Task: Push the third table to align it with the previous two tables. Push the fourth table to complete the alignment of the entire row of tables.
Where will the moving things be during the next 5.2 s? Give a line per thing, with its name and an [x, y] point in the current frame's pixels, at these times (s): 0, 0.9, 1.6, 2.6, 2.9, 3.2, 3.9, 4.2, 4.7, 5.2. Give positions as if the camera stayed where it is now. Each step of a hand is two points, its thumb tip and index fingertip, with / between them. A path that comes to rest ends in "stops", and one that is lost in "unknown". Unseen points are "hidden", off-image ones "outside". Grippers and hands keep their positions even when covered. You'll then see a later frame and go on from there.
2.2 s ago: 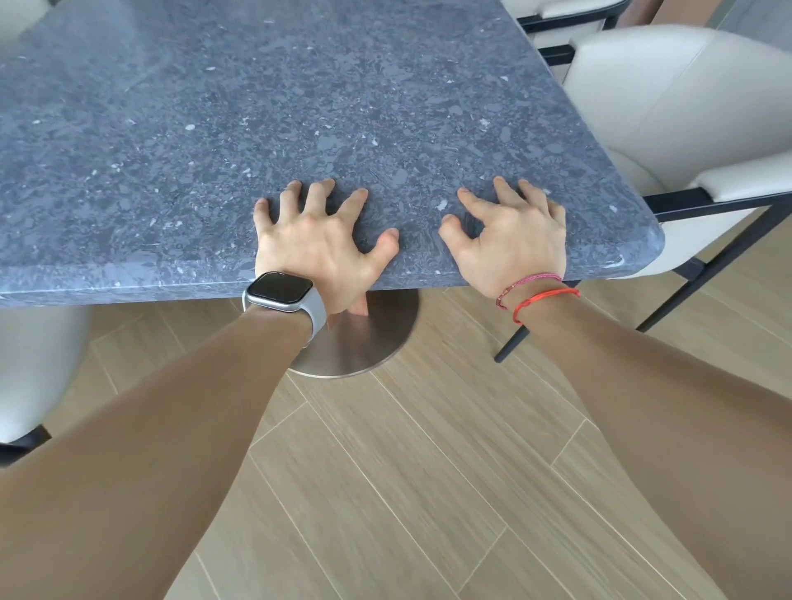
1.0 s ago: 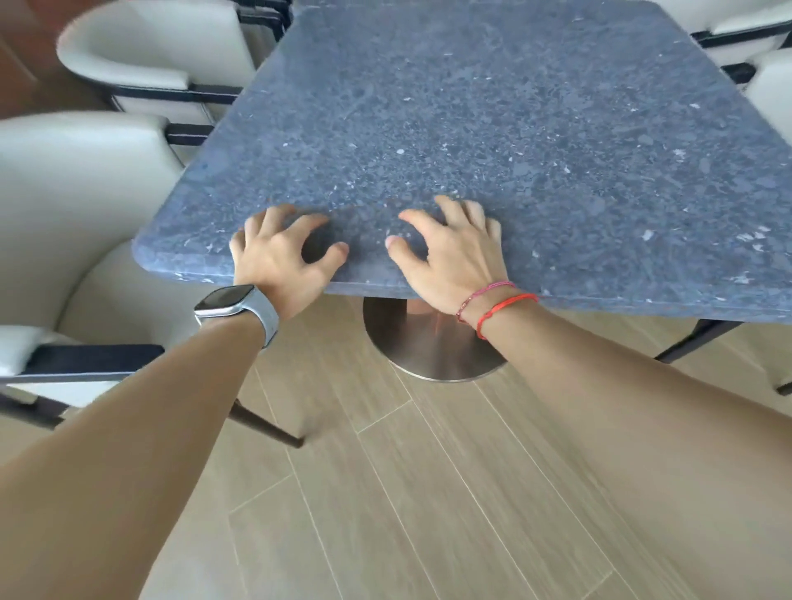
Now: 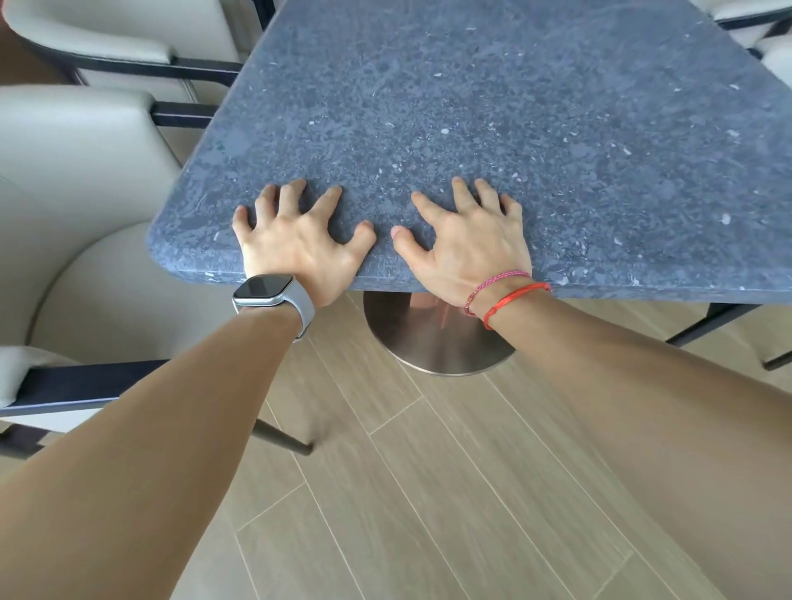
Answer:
square blue-gray stone pedestal table: [483, 80] [587, 79] [705, 101] [720, 121] outside outside hidden hidden hidden hidden
left hand: [366, 220]/[337, 190] [376, 221]/[339, 196] [566, 230]/[515, 199] [563, 230]/[515, 197] [565, 232]/[515, 196] [561, 231]/[512, 199] [668, 188]/[609, 186] unknown
right hand: [400, 228]/[418, 196] [402, 224]/[419, 206] [649, 230]/[656, 205] [671, 234]/[666, 209] [670, 235]/[673, 212] [668, 238]/[671, 213] [774, 234]/[748, 208] outside unknown

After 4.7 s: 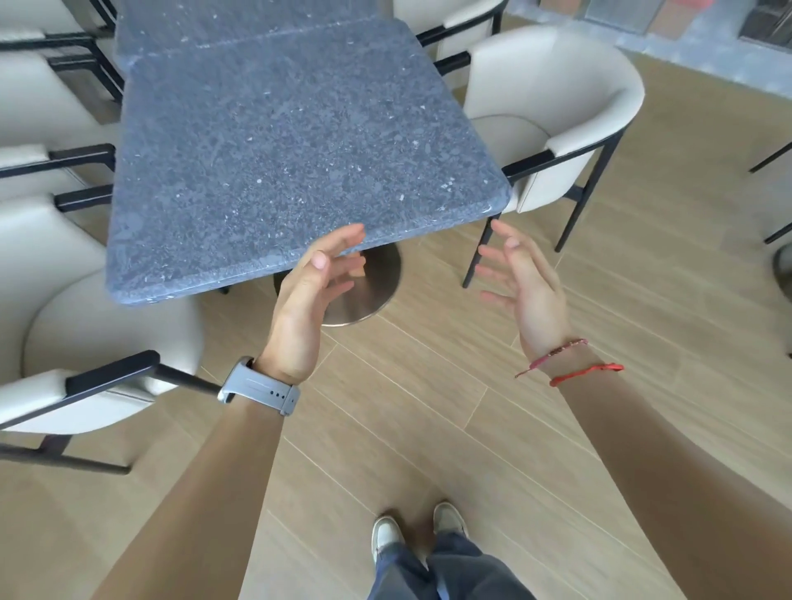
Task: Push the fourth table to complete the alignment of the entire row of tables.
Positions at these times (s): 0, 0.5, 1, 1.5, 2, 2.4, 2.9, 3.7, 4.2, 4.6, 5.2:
left hand: [339, 245]/[364, 231] [440, 239]/[453, 226] [737, 110]/[700, 127] [774, 36]/[750, 63] outside outside outside outside outside outside outside
right hand: [507, 240]/[485, 223] [576, 250]/[556, 231] outside/[789, 166] outside outside outside outside outside outside outside outside

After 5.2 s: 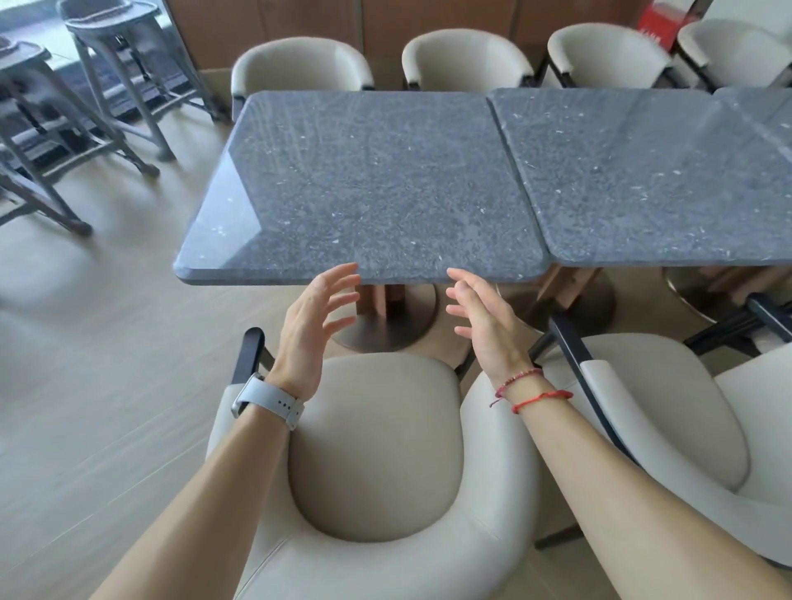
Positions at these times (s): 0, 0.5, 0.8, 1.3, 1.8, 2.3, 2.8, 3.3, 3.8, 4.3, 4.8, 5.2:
square blue-gray stone pedestal table: [369, 167] [369, 167] [369, 167] [359, 183] [359, 185] [362, 194] [367, 198] [372, 195] [367, 192] stops
left hand: [328, 277]/[358, 267] [363, 264]/[362, 258] [370, 267]/[361, 257] [373, 259]/[359, 242] [373, 258]/[360, 243] [372, 259]/[360, 243] [372, 257]/[362, 242] [373, 256]/[364, 241] stops
right hand: [461, 284]/[445, 268] [423, 262]/[422, 254] [415, 267]/[422, 258] [397, 259]/[410, 243] [398, 257]/[411, 242] [396, 258]/[409, 241] [400, 258]/[410, 243] [401, 257]/[410, 242] stops

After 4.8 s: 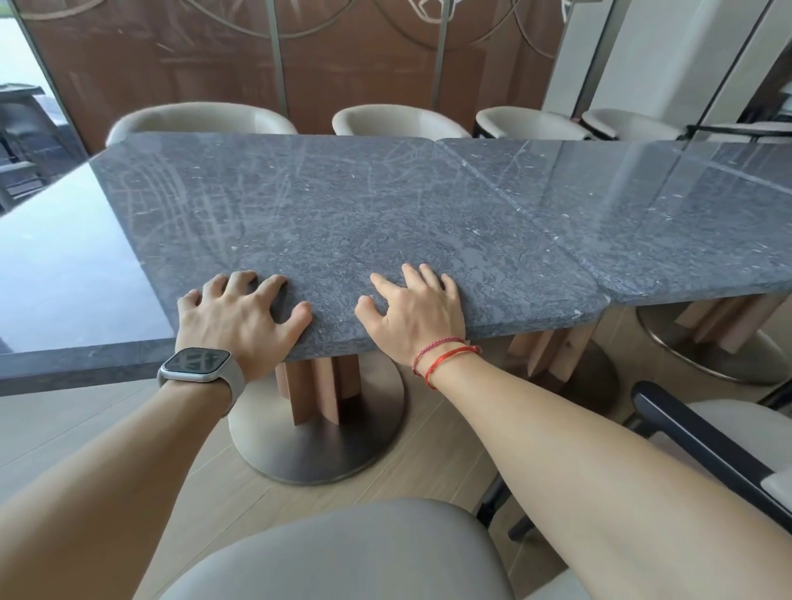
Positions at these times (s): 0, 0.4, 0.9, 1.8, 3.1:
square blue-gray stone pedestal table: [285, 210] [284, 207] [294, 209] [295, 209] [275, 178]
left hand: [308, 301]/[285, 285] [307, 299]/[283, 281] [307, 298]/[283, 278] [306, 291]/[284, 274] [306, 284]/[281, 269]
right hand: [366, 298]/[373, 278] [363, 296]/[373, 278] [363, 294]/[372, 279] [360, 289]/[370, 275] [359, 278]/[371, 264]

